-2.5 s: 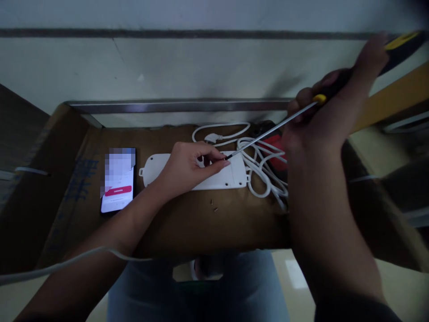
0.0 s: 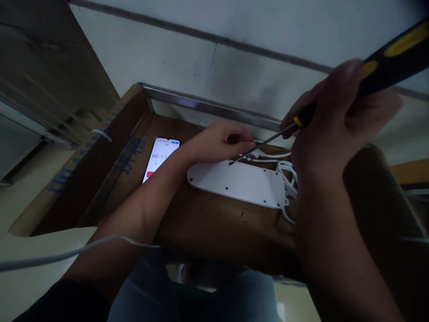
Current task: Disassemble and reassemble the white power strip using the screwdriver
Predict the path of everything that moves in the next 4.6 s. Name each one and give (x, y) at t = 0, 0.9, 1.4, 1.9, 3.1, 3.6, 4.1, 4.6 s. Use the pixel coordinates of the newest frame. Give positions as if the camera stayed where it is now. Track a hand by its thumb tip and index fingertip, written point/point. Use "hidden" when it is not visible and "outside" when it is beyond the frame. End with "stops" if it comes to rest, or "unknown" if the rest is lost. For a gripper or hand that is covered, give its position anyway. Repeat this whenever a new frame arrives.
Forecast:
black and yellow screwdriver: (300, 121) (283, 111) (286, 116) (282, 118) (275, 106) (292, 105) (305, 106) (295, 113)
small dark screw: (231, 164) (237, 157) (235, 156) hidden hidden hidden hidden (249, 160)
left hand: (254, 146)/(251, 151) (282, 142)/(253, 136) (289, 145)/(261, 135) (290, 137)/(276, 128) (283, 103)/(274, 136) (291, 115)/(270, 127) (297, 127)/(280, 128) (219, 191)/(224, 160)

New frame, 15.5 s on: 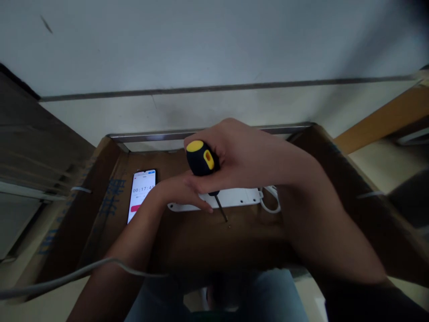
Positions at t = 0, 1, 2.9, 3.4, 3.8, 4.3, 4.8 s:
black and yellow screwdriver: (210, 183) (191, 158) hidden hidden hidden (144, 236) (156, 246)
small dark screw: (227, 222) (156, 212) hidden hidden hidden (108, 230) (118, 228)
left hand: (213, 208)/(214, 177) (192, 165)/(200, 166) (192, 169)/(201, 167) (192, 167)/(201, 166) (192, 168)/(201, 166) (193, 168)/(200, 168) (195, 170)/(202, 169)
right hand: (192, 182)/(214, 171) (170, 122)/(203, 129) unknown

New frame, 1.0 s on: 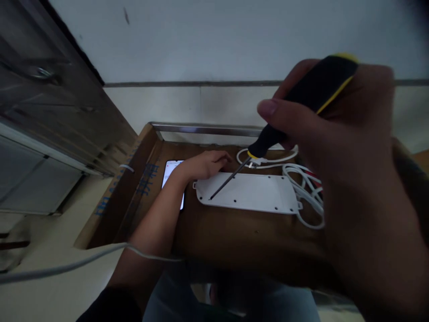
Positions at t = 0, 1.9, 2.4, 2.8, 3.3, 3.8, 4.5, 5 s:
black and yellow screwdriver: (257, 150) hidden hidden hidden (205, 218) (213, 230) (199, 215) (208, 191)
small dark screw: (210, 199) hidden hidden hidden (164, 206) (170, 206) (163, 207) (167, 207)
left hand: (225, 161)/(232, 162) (226, 164)/(234, 163) (226, 162)/(233, 163) (227, 163)/(233, 163) (227, 163)/(233, 164) (229, 166)/(235, 166) (229, 167)/(235, 166) (222, 169)/(225, 173)

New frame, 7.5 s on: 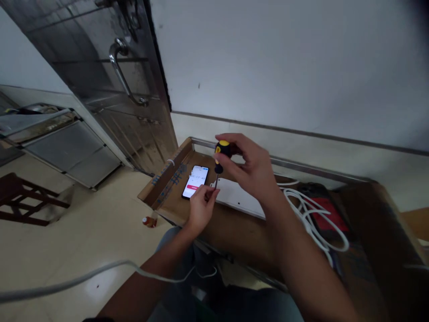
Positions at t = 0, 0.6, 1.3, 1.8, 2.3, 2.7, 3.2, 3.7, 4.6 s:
black and yellow screwdriver: (219, 167) (222, 170) (227, 168) (235, 170) (226, 171) (219, 167) (226, 167) (232, 174) (223, 172)
left hand: (218, 190)/(216, 193) (219, 192)/(214, 192) (218, 190)/(218, 190) (218, 189)/(217, 190) (217, 188)/(213, 187) (216, 188)/(214, 188) (226, 198)/(219, 182) (233, 209)/(219, 178) (234, 209)/(222, 180)
right hand: (218, 158)/(218, 142) (209, 167)/(211, 150) (228, 161)/(218, 142) (230, 157)/(216, 138) (222, 161)/(208, 139) (222, 159)/(211, 139) (211, 161)/(220, 147) (229, 166)/(225, 158) (209, 164)/(218, 153)

